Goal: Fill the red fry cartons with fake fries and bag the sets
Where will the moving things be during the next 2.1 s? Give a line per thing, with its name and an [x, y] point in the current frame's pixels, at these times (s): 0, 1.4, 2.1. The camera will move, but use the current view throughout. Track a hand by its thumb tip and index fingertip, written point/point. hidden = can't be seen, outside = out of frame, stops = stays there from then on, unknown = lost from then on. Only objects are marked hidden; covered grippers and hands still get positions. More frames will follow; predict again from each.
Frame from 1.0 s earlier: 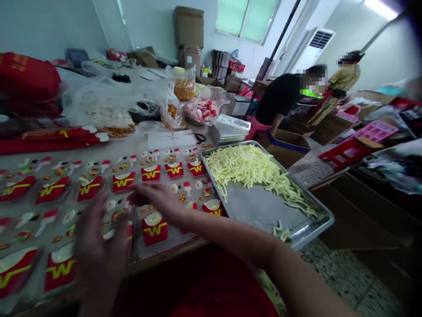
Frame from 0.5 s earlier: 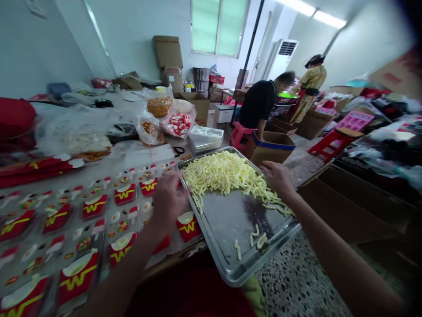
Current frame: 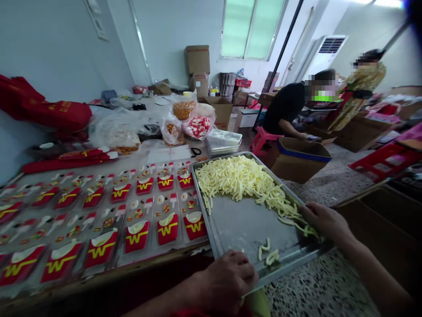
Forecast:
left hand: [246, 296]/[253, 281] [203, 146]/[216, 172] [163, 249]/[165, 240]
right hand: [304, 206]/[307, 214] [246, 198]/[248, 197] [173, 240]/[171, 239]

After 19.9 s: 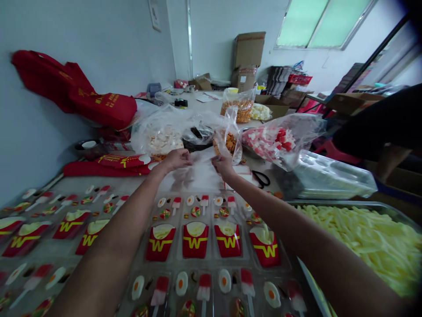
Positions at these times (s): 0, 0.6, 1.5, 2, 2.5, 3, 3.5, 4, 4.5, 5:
stack of clear plastic bags: [194, 174] [182, 189] [216, 255] [230, 258] stops
left hand: [192, 165]/[188, 161] [200, 173]/[193, 166] outside/[214, 264] unknown
right hand: [209, 161]/[211, 162] [217, 165]/[222, 162] [261, 264]/[241, 227] unknown

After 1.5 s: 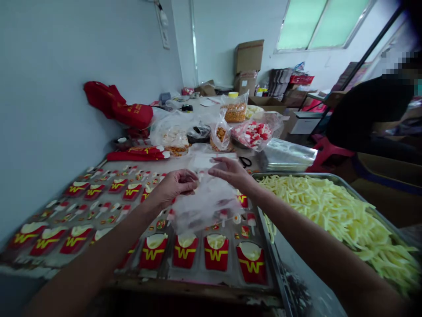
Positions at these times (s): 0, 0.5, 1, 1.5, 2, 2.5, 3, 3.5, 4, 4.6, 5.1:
stack of clear plastic bags: [206, 201] [215, 203] stops
toy food blister set with red fry carton: [128, 247] [124, 248] [121, 250] [123, 248] [126, 244] [107, 249] [93, 268] [103, 278] [133, 227] [139, 222] [143, 226]
clear plastic bag: hidden [113, 254] outside outside outside outside outside outside [129, 233] [139, 226] [144, 227]
left hand: [202, 185]/[197, 180] [118, 260]/[121, 255] outside outside outside outside outside/[62, 313] [60, 310]/[72, 294] [133, 234]/[126, 222] [144, 226]/[148, 224] [139, 224]/[141, 221]
right hand: [211, 169]/[210, 165] [150, 230]/[152, 222] [133, 258]/[103, 255] [138, 256]/[107, 254] [138, 255]/[112, 247] [121, 259]/[92, 244] [94, 289]/[70, 261] [110, 294]/[75, 277] [136, 237]/[134, 211] [154, 240]/[153, 205] unknown

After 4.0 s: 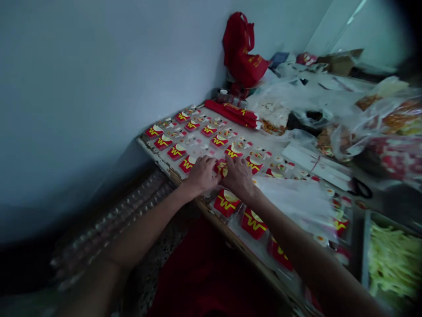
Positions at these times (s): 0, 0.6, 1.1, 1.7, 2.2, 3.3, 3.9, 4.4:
stack of clear plastic bags: [295, 203] [295, 203] [295, 203] [295, 203] [303, 206] [292, 199] stops
toy food blister set with red fry carton: [222, 169] [230, 169] [233, 174] [217, 179] [205, 182] stops
clear plastic bag: [218, 172] [230, 172] [235, 175] [217, 179] [207, 183] stops
clear plastic bag: hidden hidden hidden hidden hidden hidden [191, 214] [184, 230]
left hand: [219, 174]/[217, 162] [232, 175]/[232, 175] [234, 170]/[233, 169] [224, 190]/[222, 167] [307, 204]/[303, 189] unknown
right hand: [219, 177]/[226, 158] [235, 191]/[249, 164] unknown

